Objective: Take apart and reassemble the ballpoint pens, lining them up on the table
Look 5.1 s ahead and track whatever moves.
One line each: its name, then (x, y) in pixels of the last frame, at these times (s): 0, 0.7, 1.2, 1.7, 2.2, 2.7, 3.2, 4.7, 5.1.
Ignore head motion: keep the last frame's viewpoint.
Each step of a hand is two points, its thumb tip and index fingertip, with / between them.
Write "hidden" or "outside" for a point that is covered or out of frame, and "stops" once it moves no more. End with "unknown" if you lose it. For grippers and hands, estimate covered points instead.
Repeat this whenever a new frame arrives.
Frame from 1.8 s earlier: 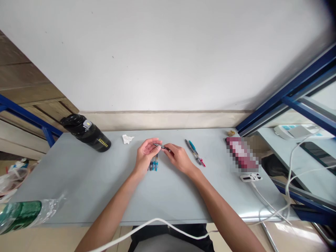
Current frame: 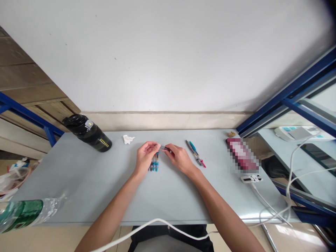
black and clear ballpoint pen: (164, 148) (164, 148) (164, 150) (169, 151) (182, 143) (189, 148) (187, 146) (161, 158) (162, 158)
left hand: (160, 145)/(158, 144) (160, 145)/(159, 144) (159, 145)/(160, 144) (158, 145)/(158, 142) (163, 147)/(164, 146) (157, 144)/(159, 147) (155, 142)/(157, 145) (151, 140)/(153, 138) (152, 140)/(154, 139)
right hand: (164, 150)/(164, 151) (165, 150)/(165, 153) (164, 150)/(169, 159) (168, 147)/(166, 153) (187, 132)/(186, 135) (197, 137)/(199, 145) (199, 135)/(198, 145) (157, 159)/(158, 154) (160, 155)/(159, 151)

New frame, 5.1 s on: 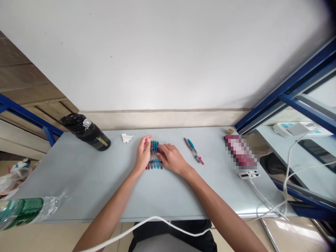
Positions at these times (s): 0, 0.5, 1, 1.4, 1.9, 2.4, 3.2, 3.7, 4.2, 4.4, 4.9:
gray-grip ballpoint pen: (191, 150) (191, 148) (181, 145) (177, 141) (166, 152) (159, 151) (156, 148) (160, 146) stops
left hand: (150, 138)/(152, 137) (141, 136)/(145, 136) (140, 135)/(145, 136) (141, 135)/(146, 137) (154, 141)/(157, 137) (154, 141)/(155, 143) (155, 142)/(151, 144) (156, 142)/(155, 142) (156, 141)/(153, 144) stops
right hand: (159, 153)/(157, 149) (187, 142)/(188, 142) (178, 138)/(180, 139) (180, 132)/(180, 135) (166, 142)/(164, 145) (159, 149)/(160, 158) (157, 152)/(160, 158) (163, 147)/(160, 153) (163, 147)/(162, 151) stops

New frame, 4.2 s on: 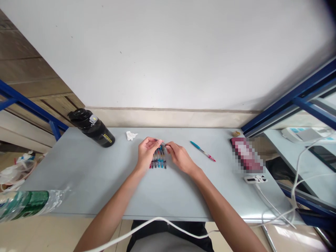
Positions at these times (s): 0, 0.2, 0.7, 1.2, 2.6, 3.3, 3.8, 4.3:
gray-grip ballpoint pen: (166, 146) (167, 146) (166, 146) (163, 140) (162, 148) (157, 144) (157, 144) (160, 144)
left hand: (161, 140)/(158, 143) (162, 141)/(158, 143) (161, 140)/(156, 143) (144, 133)/(144, 136) (164, 143)/(164, 141) (156, 140)/(164, 140) (160, 141)/(159, 146) (160, 142)/(163, 147)
right hand: (168, 147)/(166, 151) (167, 148)/(168, 149) (167, 148)/(168, 148) (170, 144)/(168, 144) (167, 151)/(172, 146) (216, 155)/(225, 156) (218, 156)/(226, 157) (216, 155)/(222, 158)

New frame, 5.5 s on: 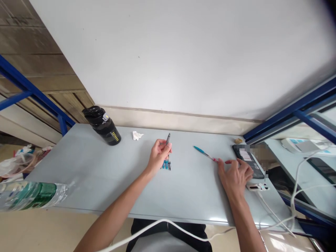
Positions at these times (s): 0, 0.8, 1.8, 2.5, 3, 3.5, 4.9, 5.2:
gray-grip ballpoint pen: (166, 147) (167, 149) (170, 150) (170, 149) (171, 150) (172, 150) (182, 159) (184, 156)
left hand: (171, 143)/(168, 146) (170, 143)/(169, 147) (172, 145)/(177, 150) (171, 145)/(174, 149) (173, 146)/(175, 152) (177, 149)/(177, 151) (182, 157)/(183, 156) (173, 146)/(175, 147)
right hand: (220, 161)/(226, 163) (221, 160)/(224, 163) (212, 163)/(213, 163) (218, 167)/(222, 166) (221, 168)/(231, 168) (223, 167)/(230, 169) (192, 161)/(190, 174) (190, 161)/(188, 166)

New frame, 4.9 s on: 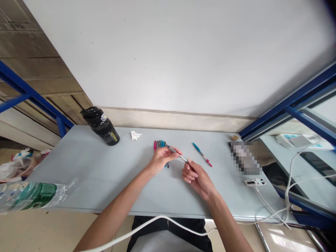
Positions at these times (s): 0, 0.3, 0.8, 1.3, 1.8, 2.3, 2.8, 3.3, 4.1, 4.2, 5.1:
gray-grip ballpoint pen: (180, 156) (181, 154) (187, 145) (204, 154) (197, 148) (168, 156) (170, 156) (173, 152) stops
left hand: (180, 154)/(180, 153) (170, 144)/(172, 145) (179, 151)/(178, 147) (167, 141)/(168, 145) (160, 137)/(163, 144) (151, 134)/(153, 137) (154, 136)/(157, 139) stops
right hand: (189, 158)/(188, 170) (187, 158)/(186, 163) (200, 137)/(194, 141) (210, 141)/(211, 151) (209, 137)/(202, 146) (173, 157)/(170, 155) (171, 161)/(168, 156) (174, 163)/(170, 161) (176, 165)/(170, 160) (176, 166)/(169, 160) (168, 167)/(166, 158)

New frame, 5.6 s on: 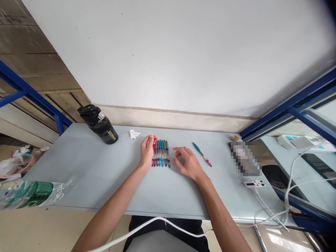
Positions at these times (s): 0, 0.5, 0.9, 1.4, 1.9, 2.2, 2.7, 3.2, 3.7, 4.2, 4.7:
teal ballpoint pen with pink clip: (202, 154) (198, 151) (190, 145) (177, 155) (176, 154) (176, 153) (174, 154) (174, 151) (171, 146) (172, 148) (173, 150)
left hand: (152, 135)/(157, 139) (152, 134)/(156, 139) (155, 135)/(158, 140) (169, 145)/(174, 140) (173, 147)/(173, 147) (173, 147)/(174, 144) (174, 148)/(167, 150) (169, 143)/(164, 145) (155, 135)/(154, 137) (161, 138)/(159, 139) (165, 139)/(164, 142)
right hand: (177, 158)/(174, 151) (194, 149)/(196, 148) (192, 143)/(190, 140) (178, 151)/(174, 159) (176, 152)/(174, 160) (176, 151)/(171, 159) (172, 155)/(172, 157) (176, 154)/(176, 154) (177, 152)/(176, 153) (176, 152)/(175, 152) (175, 153)/(176, 153)

